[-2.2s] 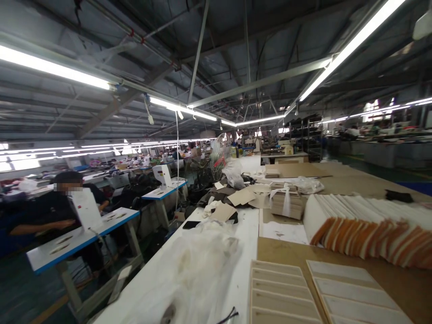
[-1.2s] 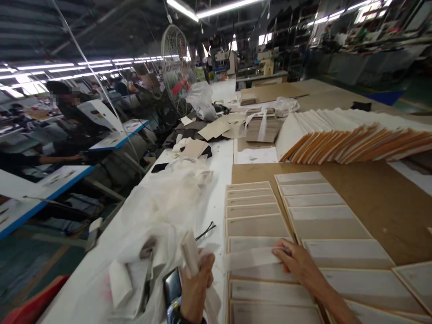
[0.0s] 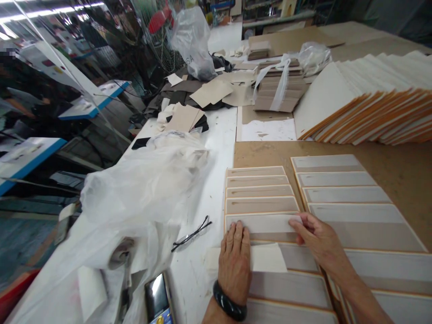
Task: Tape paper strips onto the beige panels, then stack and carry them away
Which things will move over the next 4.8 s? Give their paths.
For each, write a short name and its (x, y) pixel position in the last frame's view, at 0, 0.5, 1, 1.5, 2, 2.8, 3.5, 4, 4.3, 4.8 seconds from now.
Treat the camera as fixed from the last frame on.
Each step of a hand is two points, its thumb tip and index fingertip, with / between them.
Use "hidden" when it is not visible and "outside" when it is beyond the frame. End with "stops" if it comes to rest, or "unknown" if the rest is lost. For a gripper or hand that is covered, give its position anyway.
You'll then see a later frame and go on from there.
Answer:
bundle of white paper strips: (255, 257) (254, 255) (254, 253) (257, 254) (253, 252) (254, 255) (255, 251) (250, 259) (257, 269) (242, 252)
left hand: (233, 258)/(248, 229) (232, 256)/(250, 228) (232, 254)/(251, 227) (234, 252)/(250, 226) (234, 249)/(250, 225) (235, 248)/(249, 227) (234, 246)/(250, 224) (226, 266)/(243, 234) (234, 277)/(252, 249) (224, 260)/(238, 243)
right hand: (293, 221)/(291, 224) (294, 219)/(295, 226) (296, 218)/(297, 219) (296, 219)/(299, 218) (295, 217)/(298, 214) (274, 241)/(274, 221) (278, 239)/(269, 225) (285, 258)/(267, 259) (296, 274)/(287, 279) (299, 244)/(297, 255)

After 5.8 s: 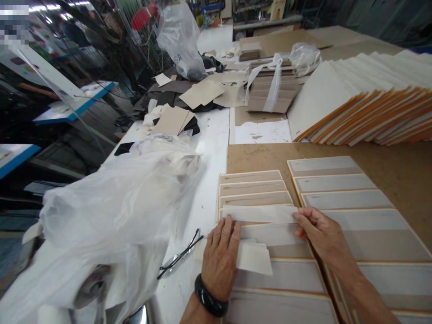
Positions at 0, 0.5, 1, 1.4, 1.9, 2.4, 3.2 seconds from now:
bundle of white paper strips: (243, 256) (242, 261) (247, 268) (247, 262) (238, 253) (237, 253) (237, 248)
white paper strip: (259, 214) (257, 216) (262, 218) (266, 224) (257, 221) (258, 219) (255, 213)
left hand: (222, 252)/(239, 225) (227, 255)/(240, 235) (236, 253)/(246, 234) (230, 252)/(246, 229) (223, 244)/(234, 224) (219, 249)/(234, 223) (221, 244)/(235, 221)
right hand: (295, 214)/(296, 218) (294, 222)/(294, 226) (300, 221)/(300, 226) (306, 223)/(307, 230) (294, 221)/(295, 225) (293, 218)/(296, 224) (292, 211)/(293, 217)

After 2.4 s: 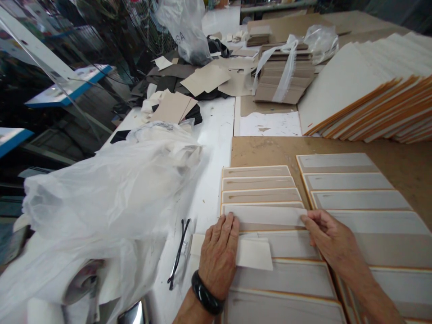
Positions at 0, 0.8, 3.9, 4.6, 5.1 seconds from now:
bundle of white paper strips: (241, 251) (241, 246) hidden (212, 270) outside
white paper strip: hidden hidden (278, 301) (262, 250) (233, 256)
right hand: (304, 217)/(306, 223) (303, 209)/(303, 216) (325, 290)/(322, 301) (303, 228)/(292, 221) (258, 238)/(262, 210)

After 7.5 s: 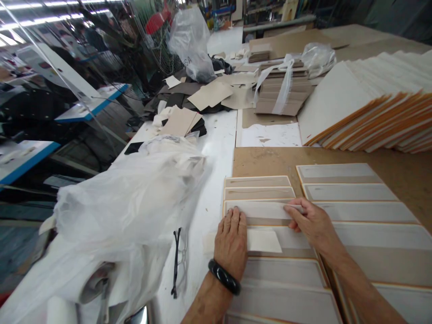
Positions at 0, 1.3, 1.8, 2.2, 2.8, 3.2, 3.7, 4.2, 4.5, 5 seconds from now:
bundle of white paper strips: (252, 240) (249, 234) (251, 238) (250, 235) (251, 231) (252, 231) (253, 226) (236, 227) (251, 254) (231, 246)
white paper strip: (262, 210) (252, 205) (259, 207) (258, 206) (257, 206) (258, 206) (257, 205) (260, 206) stops
left hand: (233, 237)/(243, 214) (231, 231)/(247, 209) (231, 234)/(244, 212) (230, 230)/(248, 208) (235, 224)/(249, 206) (235, 225)/(248, 207) (239, 221)/(251, 204) (218, 228)/(229, 212) (244, 256)/(246, 265) (243, 265)/(245, 269)
right hand: (286, 206)/(287, 209) (290, 203)/(294, 197) (291, 205)/(292, 200) (293, 205)/(293, 198) (292, 217)/(280, 206) (281, 220)/(276, 208) (275, 219)/(267, 204) (297, 224)/(289, 209) (278, 255)/(264, 253) (282, 235)/(283, 240)

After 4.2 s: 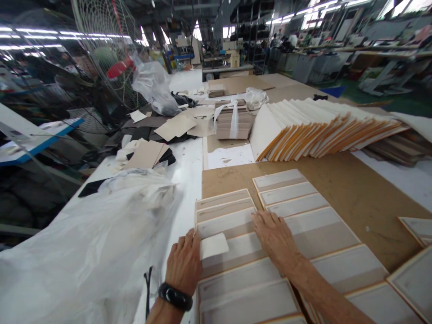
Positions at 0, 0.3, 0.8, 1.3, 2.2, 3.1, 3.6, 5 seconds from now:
bundle of white paper strips: (206, 248) (216, 269) (200, 269) (194, 254) (214, 242) (210, 242) (210, 239) (202, 256)
white paper strip: hidden hidden (224, 258) (221, 213) (218, 210) stops
left hand: (189, 255)/(198, 236) (212, 274)/(215, 283) (210, 283)/(215, 288) (175, 261)/(189, 257) (197, 244)/(209, 222) (195, 246)/(207, 222) (194, 241)/(207, 220) (199, 261)/(208, 254)
right hand: (254, 230)/(247, 219) (234, 261)/(224, 263) (238, 243)/(241, 247) (242, 201)/(245, 206) (242, 204)/(244, 207) (241, 201)/(242, 202) (243, 201)/(244, 196) (221, 252)/(220, 255)

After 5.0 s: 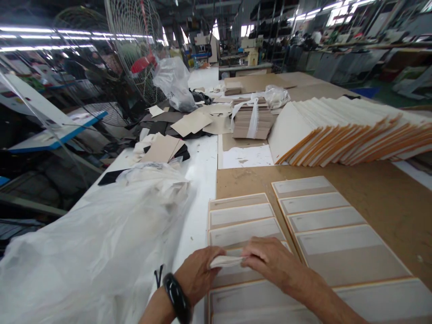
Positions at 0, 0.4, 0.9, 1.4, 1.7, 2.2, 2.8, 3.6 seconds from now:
bundle of white paper strips: (220, 262) (207, 248) (200, 239) (222, 238) (228, 231) (230, 229) stops
white paper strip: hidden (240, 232) (225, 212) (234, 204) stops
left hand: (216, 267)/(226, 260) (209, 251)/(206, 264) (190, 244)/(193, 249) (208, 237)/(219, 223) (215, 230)/(225, 212) (217, 231)/(225, 212) (214, 226)/(226, 210) (216, 225)/(226, 211)
right hand: (243, 261)/(241, 265) (256, 225)/(264, 232) (242, 209)/(247, 213) (252, 201)/(258, 207) (256, 201)/(262, 206) (257, 199)/(263, 206) (260, 197)/(261, 193) (248, 214)/(245, 204)

